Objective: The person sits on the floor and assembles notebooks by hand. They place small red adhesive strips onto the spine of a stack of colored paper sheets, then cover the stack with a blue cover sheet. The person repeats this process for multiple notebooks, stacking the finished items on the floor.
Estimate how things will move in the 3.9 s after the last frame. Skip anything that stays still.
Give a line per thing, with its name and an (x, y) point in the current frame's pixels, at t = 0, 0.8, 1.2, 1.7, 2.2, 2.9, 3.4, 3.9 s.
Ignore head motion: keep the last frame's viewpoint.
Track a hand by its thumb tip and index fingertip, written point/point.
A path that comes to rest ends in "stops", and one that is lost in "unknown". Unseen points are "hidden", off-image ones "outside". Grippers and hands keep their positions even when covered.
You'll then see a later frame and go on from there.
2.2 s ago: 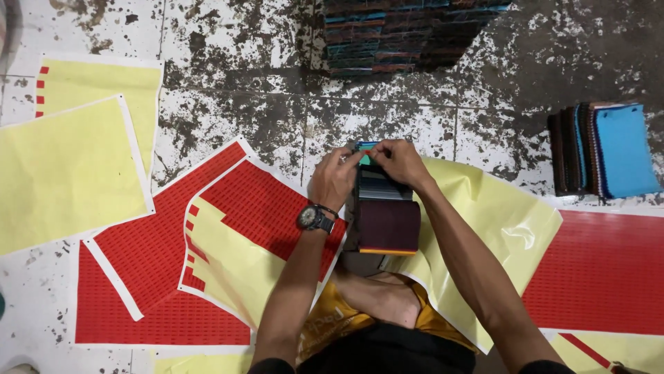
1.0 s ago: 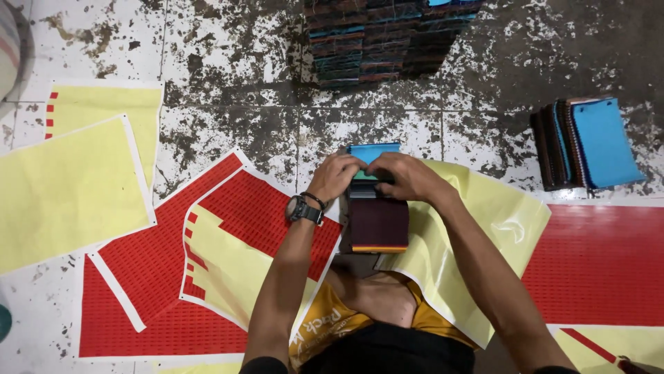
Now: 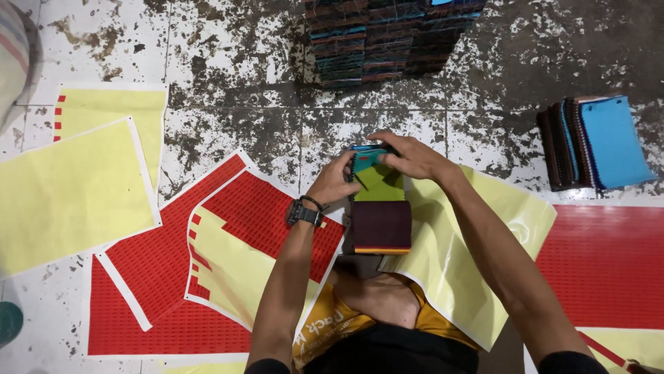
blue-covered fabric swatch book: (380, 202) (376, 198) (379, 217) (380, 220) (383, 223) (376, 196) stops
left hand: (368, 189)/(360, 156) (367, 164)/(362, 150) (370, 199)/(376, 189) (362, 243)/(379, 210) (370, 218)/(380, 201) (374, 148)/(353, 135) (347, 153)/(352, 142) (368, 165)/(355, 138)
right hand: (379, 158)/(368, 139) (398, 187)/(399, 182) (384, 233)/(371, 246) (380, 232)/(377, 228) (372, 254)/(381, 243) (388, 171)/(393, 157) (380, 173)/(375, 151) (375, 174)/(383, 118)

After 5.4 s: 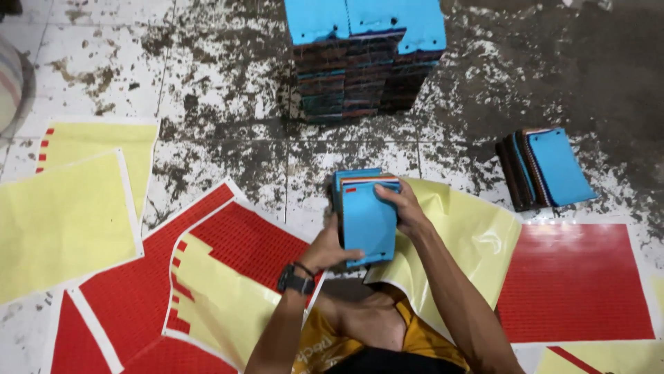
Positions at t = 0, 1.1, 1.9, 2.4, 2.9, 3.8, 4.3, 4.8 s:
blue-covered fabric swatch book: (369, 220) outside outside (423, 9) stops
left hand: (372, 255)/(344, 208) (431, 29)/(398, 65) (415, 31)/(397, 57) (396, 92)/(382, 93) (358, 222)/(356, 210) (356, 222)/(358, 212) stops
right hand: (367, 185)/(370, 178) outside outside outside (451, 242)/(460, 221) (454, 295)/(481, 273) (453, 282)/(472, 257) (454, 282)/(474, 256)

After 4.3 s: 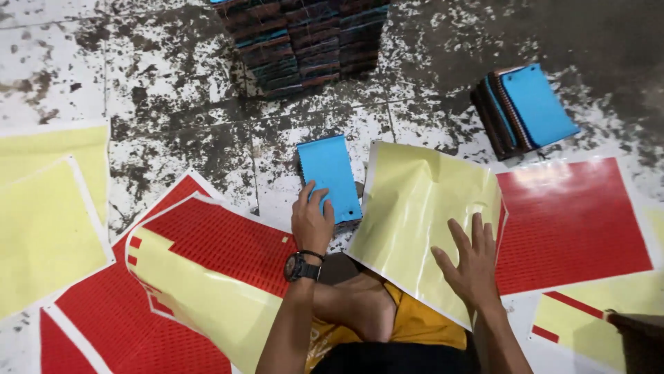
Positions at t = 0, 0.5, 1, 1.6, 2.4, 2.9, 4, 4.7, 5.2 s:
bundle of blue-covered swatch books: (536, 106) (536, 106) (536, 106) (534, 110) (538, 114) (542, 117) (545, 142) (384, 213) (338, 177)
left hand: (324, 202)/(326, 192) (322, 201)/(325, 194) (361, 160)/(365, 155) (502, 90)/(496, 74) (512, 95)/(488, 96) (535, 85)/(505, 91) (530, 130)/(513, 136) (381, 248)/(357, 202) (342, 198)/(309, 185)
right hand: (434, 252)/(451, 223) (437, 252)/(454, 223) (488, 208)/(514, 192) (533, 137)/(531, 146) (543, 146)/(535, 153) (544, 151)/(532, 161) (567, 126)/(549, 131) (397, 169)/(398, 164) (339, 133)/(336, 126)

